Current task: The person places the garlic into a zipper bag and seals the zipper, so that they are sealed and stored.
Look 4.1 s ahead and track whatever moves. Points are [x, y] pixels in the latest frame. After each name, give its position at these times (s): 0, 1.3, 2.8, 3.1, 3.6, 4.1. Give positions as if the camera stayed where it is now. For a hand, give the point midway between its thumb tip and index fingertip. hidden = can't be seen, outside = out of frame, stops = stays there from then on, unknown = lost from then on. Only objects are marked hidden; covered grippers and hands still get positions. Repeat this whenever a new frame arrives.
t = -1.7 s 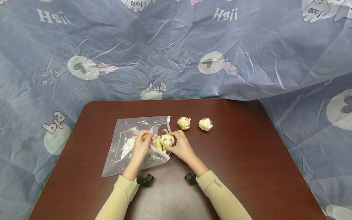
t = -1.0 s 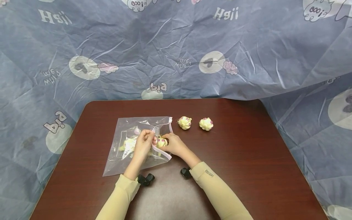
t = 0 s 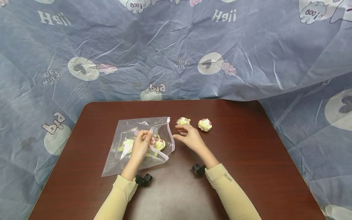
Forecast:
garlic bulb: [205, 125] [204, 125] [200, 124] [188, 128] [172, 139] [171, 139]
right hand: [178, 132] [208, 122] [204, 123] [191, 128] [175, 139] [174, 140]

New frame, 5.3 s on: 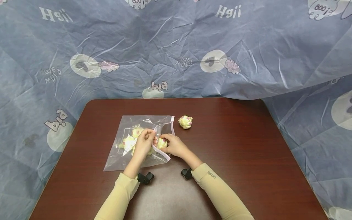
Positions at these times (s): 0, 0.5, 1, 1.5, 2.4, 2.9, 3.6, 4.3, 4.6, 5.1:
garlic bulb: [185, 122] [185, 122] [185, 122] [184, 122] [184, 121] [183, 122] [186, 124] [173, 138] [170, 142] [167, 142]
right hand: [164, 144] [166, 142] [179, 130] [191, 124] [187, 120] [186, 122] [188, 124] [176, 138] [173, 142] [170, 142]

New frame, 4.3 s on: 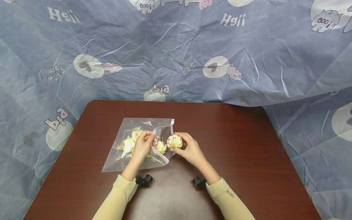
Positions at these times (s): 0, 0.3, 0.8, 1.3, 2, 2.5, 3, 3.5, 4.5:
garlic bulb: [175, 142] [171, 145] [168, 145] [164, 145] [163, 145] [161, 146] [162, 147] [162, 147] [163, 150]
right hand: [177, 142] [174, 145] [170, 145] [167, 145] [164, 145] [165, 146] [175, 141] [182, 136] [181, 128]

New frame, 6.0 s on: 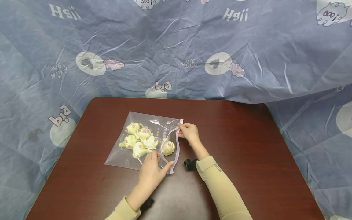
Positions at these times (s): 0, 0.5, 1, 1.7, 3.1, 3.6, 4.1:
clear zipper bag: [146, 142] [147, 141] [148, 141] [153, 142] [155, 148] stops
left hand: [171, 161] [175, 172] [172, 175] [176, 176] [184, 127] [191, 121] [191, 122]
right hand: [183, 125] [183, 125] [185, 124] [189, 121] [190, 126] stops

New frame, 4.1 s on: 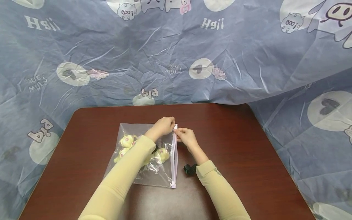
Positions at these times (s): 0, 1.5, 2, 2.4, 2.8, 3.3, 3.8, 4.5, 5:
clear zipper bag: [144, 155] [145, 153] [145, 154] [146, 155] [142, 154] [144, 156] [145, 155] [149, 153] [155, 148]
garlic bulb: hidden hidden hidden hidden hidden hidden hidden [149, 154] [157, 149]
garlic bulb: [162, 155] [162, 153] [162, 155] [162, 158] [158, 157] [160, 159] [161, 159] [162, 156] [171, 149]
left hand: [178, 125] [178, 124] [178, 123] [180, 125] [178, 123] [180, 126] [181, 125] [163, 126] [135, 135]
right hand: [178, 130] [176, 141] [176, 153] [176, 163] [172, 181] [173, 190] [177, 155] [180, 152] [188, 144]

